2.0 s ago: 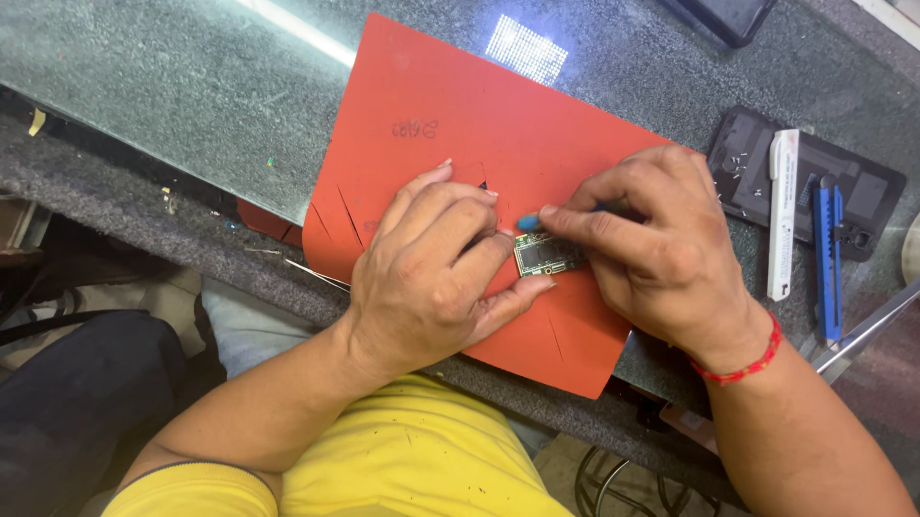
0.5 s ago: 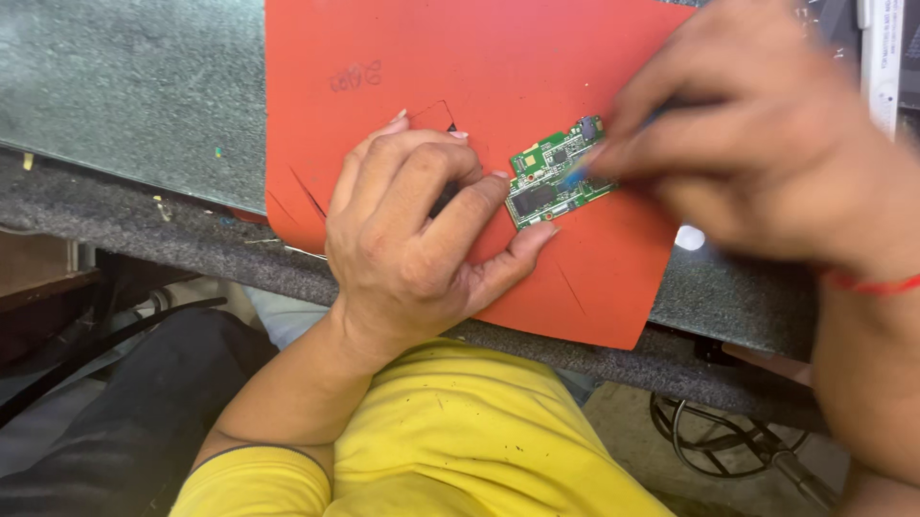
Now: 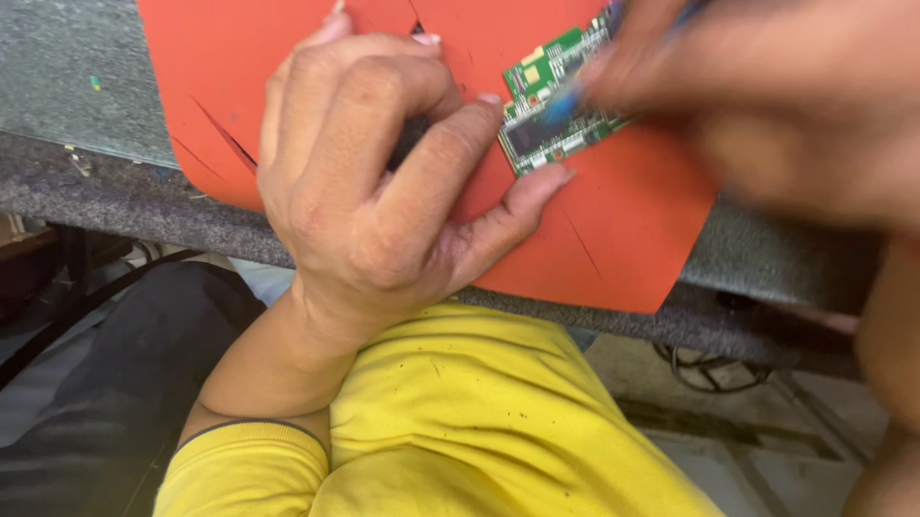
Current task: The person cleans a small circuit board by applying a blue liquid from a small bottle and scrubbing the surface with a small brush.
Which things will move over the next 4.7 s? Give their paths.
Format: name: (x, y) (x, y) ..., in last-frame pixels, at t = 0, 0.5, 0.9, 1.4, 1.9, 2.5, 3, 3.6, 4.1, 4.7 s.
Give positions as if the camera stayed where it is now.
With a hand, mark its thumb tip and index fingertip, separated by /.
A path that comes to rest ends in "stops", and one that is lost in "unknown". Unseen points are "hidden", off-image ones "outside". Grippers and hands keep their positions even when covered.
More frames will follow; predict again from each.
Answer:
small blue brush: (618, 69) (608, 113) (594, 89) (580, 81) (568, 131) (564, 119) (590, 127) (542, 146) (558, 105) (511, 179)
small green circuit board: (566, 101) (559, 113) (560, 99) (552, 100) (550, 104) (529, 130) (527, 133) (510, 149) (512, 142) (499, 144)
left hand: (549, 166)/(481, 108) (528, 179)/(476, 110) (526, 181)/(469, 113) (523, 178)/(466, 114) (501, 176)/(471, 112) (532, 190)/(456, 141) (528, 201)/(452, 147) (514, 220)/(443, 163) (513, 208)/(439, 160) (504, 209)/(439, 160)
right hand: (633, 127)/(586, 92) (631, 111)/(576, 113) (598, 136)/(554, 117) (593, 112)/(559, 103) (596, 156)/(560, 131) (585, 156)/(544, 149) (647, 143)/(578, 142) (605, 154)/(542, 166) (578, 108)/(548, 121) (564, 202)/(516, 198)

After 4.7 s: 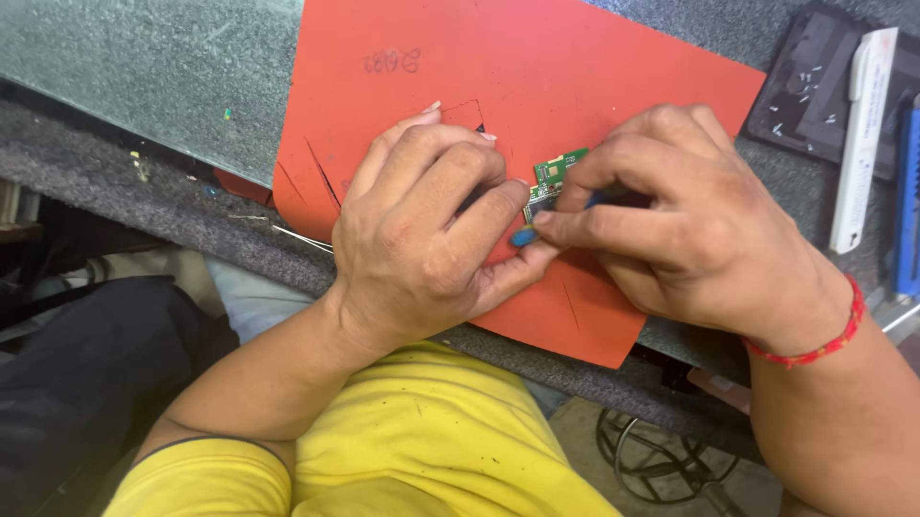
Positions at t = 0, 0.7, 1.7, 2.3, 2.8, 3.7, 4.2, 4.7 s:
small blue brush: (558, 218) (552, 195) (582, 146) (628, 171) (617, 152) (569, 177) (595, 134) (613, 146)
small green circuit board: (563, 190) (528, 192) (550, 197) (561, 188) (561, 186) (563, 183) (576, 177) (571, 179)
left hand: (554, 241)/(514, 193) (531, 238)/(482, 201) (542, 250)/(496, 201) (538, 235)/(500, 196) (539, 237)/(500, 195) (552, 228)/(506, 186) (561, 228)/(511, 192) (559, 228)/(504, 185)
right hand: (595, 244)/(563, 234) (577, 226)/(551, 207) (609, 164)/(574, 159) (658, 185)/(632, 186) (642, 166)/(617, 167) (614, 189)/(571, 194) (597, 151)/(579, 151) (628, 155)/(592, 162)

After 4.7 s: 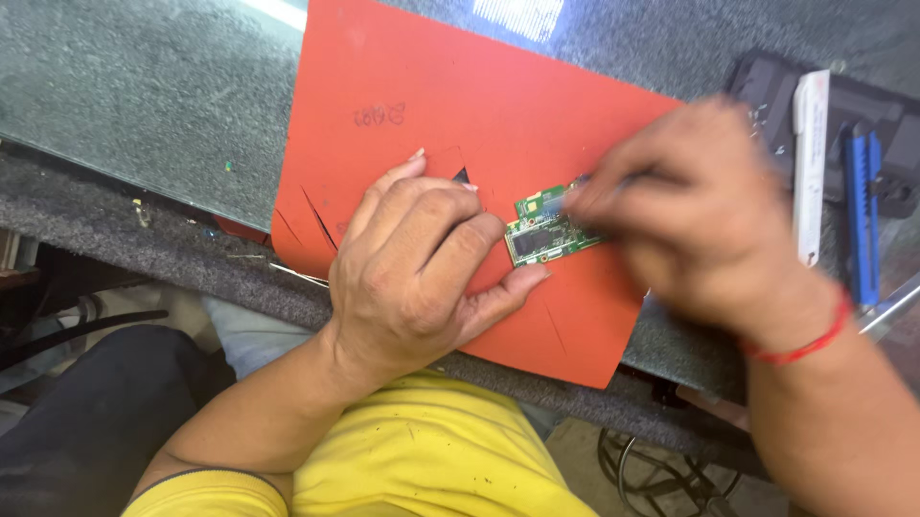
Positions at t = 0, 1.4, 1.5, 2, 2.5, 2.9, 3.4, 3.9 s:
small blue brush: (589, 195) (553, 244) (569, 207) (571, 208) (542, 227) (545, 203) (562, 213) (568, 214)
small green circuit board: (552, 225) (530, 231) (529, 232) (529, 226) (525, 223) (524, 227) (518, 245) (518, 245)
left hand: (541, 270)/(490, 230) (521, 285)/(504, 205) (517, 292)/(503, 208) (469, 228)/(559, 162) (540, 152)/(554, 132) (544, 139)/(554, 117) outside outside
right hand: (603, 203)/(570, 210) (567, 263)/(548, 259) (592, 226)/(557, 218) (588, 226)/(555, 221) (555, 255)/(529, 246) (548, 228)/(526, 220) (561, 243)/(552, 237) (569, 242)/(559, 238)

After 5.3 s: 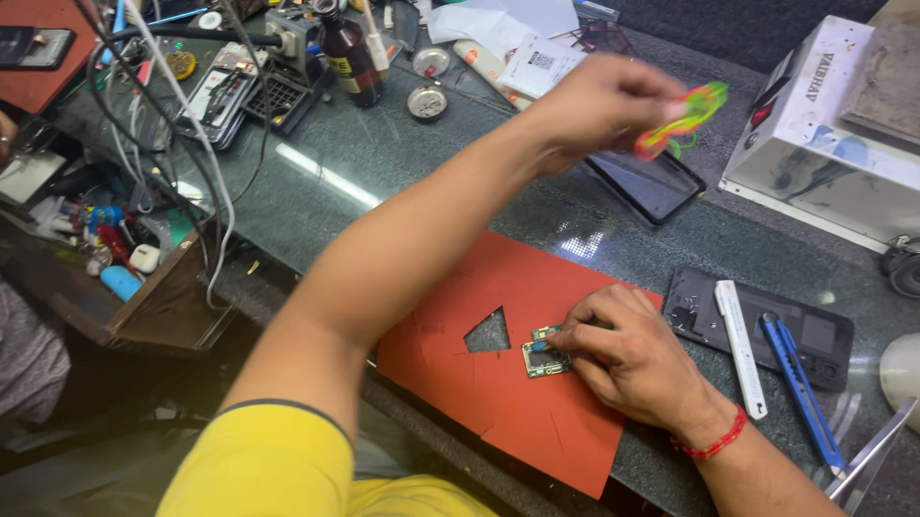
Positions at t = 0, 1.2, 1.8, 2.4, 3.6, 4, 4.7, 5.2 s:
small blue brush: (563, 339) (566, 342) (559, 349) (563, 352) (567, 349) (607, 330) (623, 324) (608, 328)
small green circuit board: (551, 352) (551, 352) (551, 352) (551, 352) (551, 352) (551, 352) (569, 358) (573, 357)
bunch of colorful rubber bands: (681, 119) (66, 86) (111, 56) (93, 53) hidden hidden hidden hidden
left hand: (678, 112)/(686, 104) (60, 72)/(66, 59) (103, 50)/(103, 41) (68, 40)/(69, 33) unknown
right hand: (571, 356)/(557, 344) (570, 364)/(556, 347) (565, 371)/(552, 354) (568, 376)/(554, 356) (571, 373)/(561, 361) (618, 349)/(601, 338) (618, 356)/(605, 347) (607, 354)/(600, 349)

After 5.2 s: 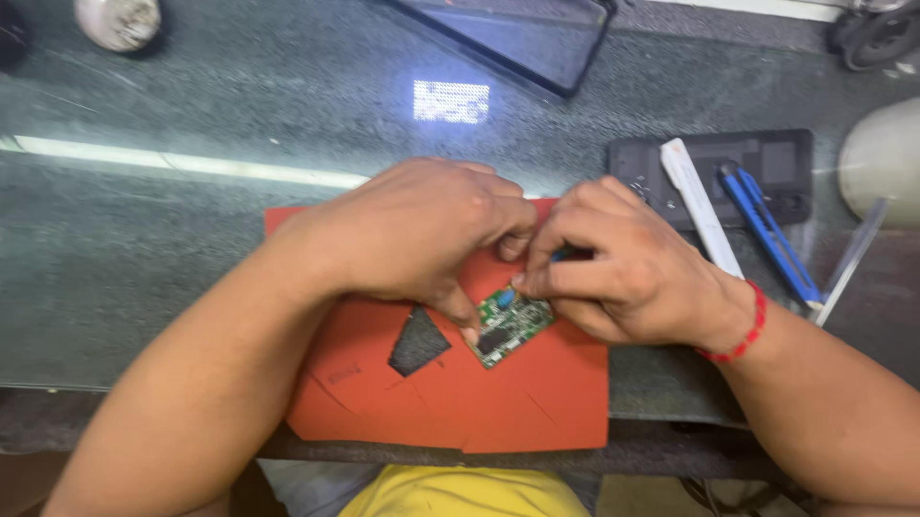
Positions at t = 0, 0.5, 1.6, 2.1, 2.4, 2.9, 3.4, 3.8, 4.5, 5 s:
small blue brush: (532, 279) (531, 271) (528, 324) (524, 348) (540, 336) (511, 339) (541, 343) (533, 353) (514, 340) (522, 304)
small green circuit board: (507, 320) (511, 325) (500, 324) (506, 335) stops
right hand: (544, 308)/(534, 313) (547, 305)/(535, 307) (561, 329)/(547, 332) (551, 344)/(534, 346) (564, 342)/(548, 340) (535, 346)/(507, 345) (558, 353)/(542, 352) (552, 357)/(539, 357) (532, 338)/(512, 343) (530, 314)/(520, 314)

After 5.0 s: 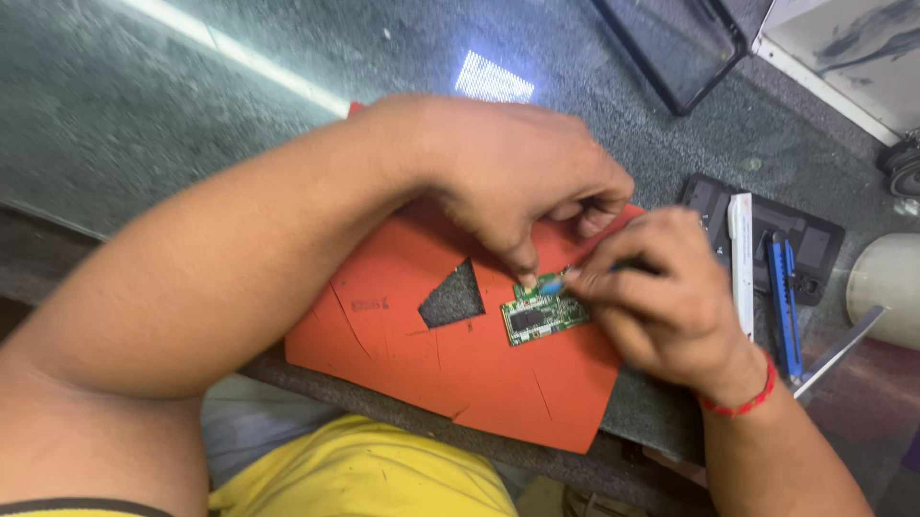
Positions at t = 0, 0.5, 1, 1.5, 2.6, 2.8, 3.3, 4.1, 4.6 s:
small blue brush: (582, 277) (601, 261) (593, 258) (590, 258) (576, 270) (584, 267) (574, 281) (569, 283) (665, 247)
small green circuit board: (546, 307) (552, 303) (558, 294) (548, 294) (537, 297) (546, 297) (546, 291) (544, 303) (581, 265)
left hand: (520, 281)/(573, 226) (522, 277)/(584, 219) (524, 258)/(582, 210) (519, 265)/(580, 209) (507, 273)/(568, 211) (511, 271)/(571, 210) (513, 268)/(573, 208) (551, 253)/(584, 211) (537, 240)/(589, 205)
right hand: (583, 291)/(581, 287) (603, 278)/(591, 274) (595, 274)/(588, 269) (586, 276)/(573, 270) (577, 294)/(564, 281) (584, 294)/(568, 288) (588, 304)/(565, 296) (570, 296)/(560, 292) (646, 277)/(627, 269)

